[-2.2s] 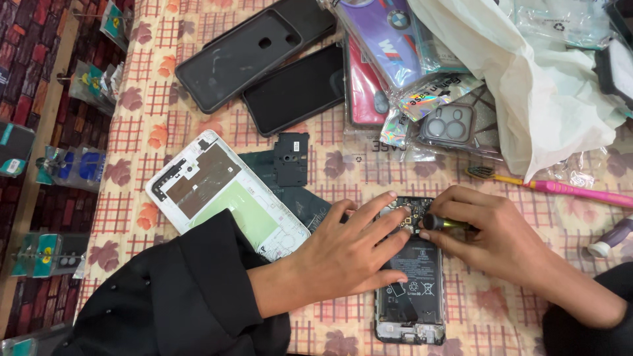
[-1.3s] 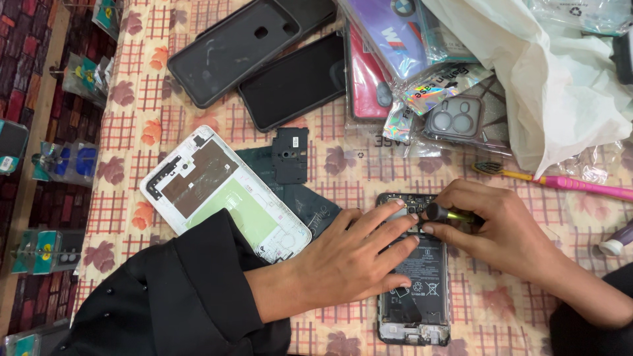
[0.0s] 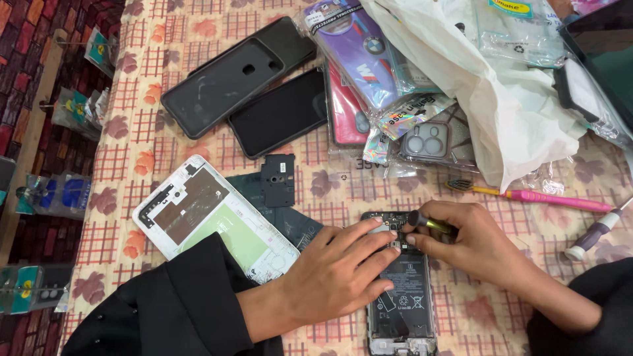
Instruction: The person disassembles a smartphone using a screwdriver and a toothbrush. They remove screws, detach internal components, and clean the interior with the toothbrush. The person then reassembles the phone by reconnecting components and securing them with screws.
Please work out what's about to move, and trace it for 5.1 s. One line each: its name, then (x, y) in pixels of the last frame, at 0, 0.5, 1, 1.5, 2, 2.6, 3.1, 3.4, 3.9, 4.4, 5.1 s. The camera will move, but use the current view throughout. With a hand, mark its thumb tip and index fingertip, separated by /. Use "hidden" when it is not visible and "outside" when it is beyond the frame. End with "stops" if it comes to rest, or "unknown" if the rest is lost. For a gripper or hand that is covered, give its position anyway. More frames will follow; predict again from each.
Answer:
black and green precision screwdriver: (435, 225) (426, 230) (417, 315) (404, 309) (404, 306) (403, 306) (406, 306) (405, 306) (407, 308) (405, 314) (512, 240)
left hand: (387, 288)/(391, 252) (378, 284)/(370, 244) (368, 263)/(367, 237) (375, 267)/(370, 241) (355, 261)/(368, 245) (361, 258)/(356, 248) (359, 260)/(363, 244) (359, 263)/(367, 244) (363, 259)/(371, 241) (361, 269)/(359, 254) (358, 259)/(360, 250)
right hand: (414, 243)/(415, 229) (409, 248)/(421, 235) (412, 312)/(392, 297) (403, 308)/(384, 287) (405, 309)/(384, 291) (406, 306)/(383, 287) (410, 309)/(390, 290) (408, 309)/(387, 289) (409, 310)/(391, 292) (408, 314)/(388, 294) (523, 249)/(543, 221)

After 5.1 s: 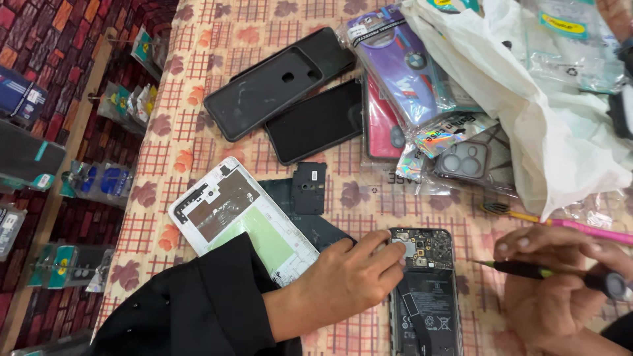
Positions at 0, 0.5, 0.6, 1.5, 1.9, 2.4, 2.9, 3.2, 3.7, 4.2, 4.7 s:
black and green precision screwdriver: (552, 273) (538, 258) (550, 247) (540, 244) (543, 250) (536, 251) (526, 243) (513, 239) (507, 234) stops
black plastic motherboard cover with white sticker: (309, 188) (309, 188) (317, 183) (406, 237) (445, 253) (438, 251) (430, 253) (425, 251) (425, 251) (434, 258) (434, 255)
left hand: (385, 275)/(387, 266) (367, 225)/(355, 205) (349, 199)/(298, 186) (394, 253)/(391, 223) (431, 277)/(433, 239) (427, 270)/(426, 245) (416, 257)/(421, 247) (367, 237)/(365, 235) (377, 243)/(377, 241) (435, 258)/(436, 249) (431, 251)/(433, 243)
right hand: (564, 284)/(589, 257) (510, 258)/(521, 238) (525, 250)/(533, 221) (511, 245)/(543, 208) (506, 249)/(550, 214) (499, 252)/(535, 215) (487, 247)/(510, 208) (478, 250)/(499, 203) (473, 247)/(479, 213) (471, 245)/(477, 229) (471, 244)/(478, 229)

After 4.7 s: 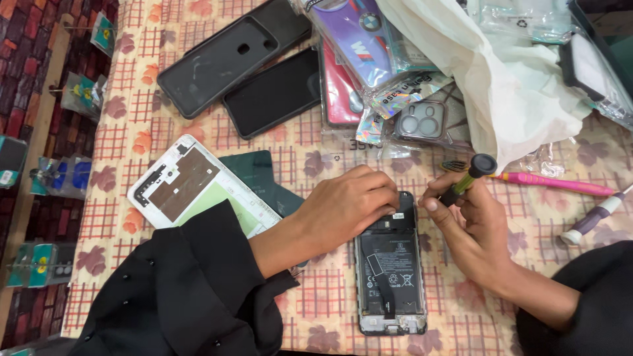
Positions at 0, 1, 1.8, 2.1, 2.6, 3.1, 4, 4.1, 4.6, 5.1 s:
black and green precision screwdriver: (461, 185) (466, 175) (477, 181) (470, 182) (468, 183) (466, 182) (465, 184) (464, 183) (461, 184) (457, 187)
left hand: (389, 213)/(391, 205) (375, 214)/(391, 209) (377, 218)/(392, 210) (394, 223)/(389, 209) (395, 216)/(387, 208) (393, 217)/(390, 207) (405, 226)/(405, 207) (405, 222)/(404, 209) (394, 213)/(393, 208) (392, 214)/(392, 211)
right hand: (429, 203)/(435, 188) (437, 198)/(465, 158) (439, 206)/(522, 160) (435, 208)/(519, 160) (432, 212)/(517, 161) (432, 213)/(512, 157) (432, 214)/(517, 161) (431, 215)/(512, 160) (430, 215)/(507, 160) (430, 218)/(502, 161)

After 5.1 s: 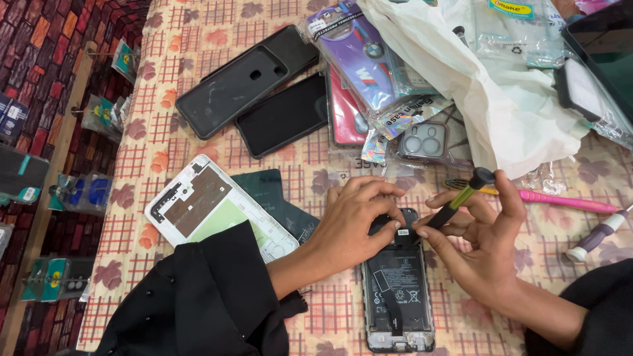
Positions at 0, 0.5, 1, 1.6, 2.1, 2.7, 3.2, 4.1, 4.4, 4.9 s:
black and green precision screwdriver: (456, 202) (461, 204) (462, 204) (457, 213) (456, 215) (459, 216) (459, 218) (480, 232) (456, 229) (453, 223)
left hand: (394, 228)/(395, 225) (397, 224)/(399, 195) stops
right hand: (431, 232)/(497, 178) (430, 234)/(501, 184) (430, 234)/(502, 181) (425, 238)/(490, 196) (425, 239)/(496, 195) (428, 235)/(500, 196) (427, 236)/(499, 197) (441, 235)/(523, 223) (427, 235)/(495, 227) (430, 230)/(497, 214)

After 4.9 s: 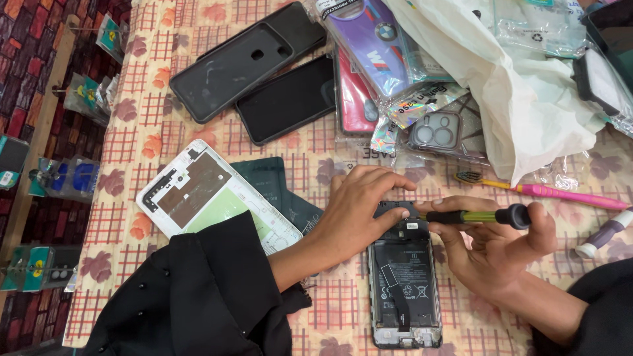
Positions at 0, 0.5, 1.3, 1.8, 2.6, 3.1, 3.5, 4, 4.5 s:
black and green precision screwdriver: (471, 217) (468, 218) (433, 201) (459, 201) (452, 212) (451, 212) (444, 209) (442, 203) (446, 214)
left hand: (407, 216)/(410, 187) (406, 216)/(409, 187) (402, 212)/(408, 191) (401, 209)/(408, 185) (391, 211)/(409, 193) (387, 220)/(415, 211) (384, 220)/(413, 206) (390, 209)/(407, 187) (393, 212)/(408, 191)
right hand: (443, 222)/(524, 208) (436, 226)/(515, 211) (426, 228)/(470, 185) (425, 215)/(488, 181) (422, 230)/(469, 187) (425, 225)/(496, 193) (430, 238)/(471, 205) (442, 226)/(473, 202) (431, 231)/(473, 206)

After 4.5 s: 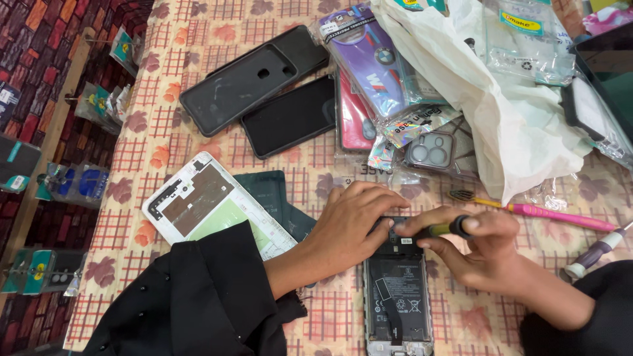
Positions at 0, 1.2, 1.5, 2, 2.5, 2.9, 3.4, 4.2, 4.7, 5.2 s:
black and green precision screwdriver: (437, 228) (434, 236) (436, 238) (436, 243) (450, 235) (431, 252) (437, 238) (437, 236) (432, 241) (438, 231)
left hand: (387, 225)/(403, 206) (391, 227)/(396, 218) (382, 247)/(399, 221) (381, 254)/(399, 219) (382, 269)/(391, 219) (383, 265)/(394, 211) (378, 267)/(395, 207) (375, 270)/(379, 236) (375, 267)/(380, 233) (375, 263)/(379, 232)
right hand: (423, 245)/(461, 222) (438, 255)/(400, 238) (440, 248)/(410, 237) (429, 249)/(411, 236) (425, 253)/(431, 230) (418, 258)/(450, 251) (423, 244)/(462, 223) (420, 235)/(462, 230) (427, 254)/(453, 238) (425, 254)/(467, 224)

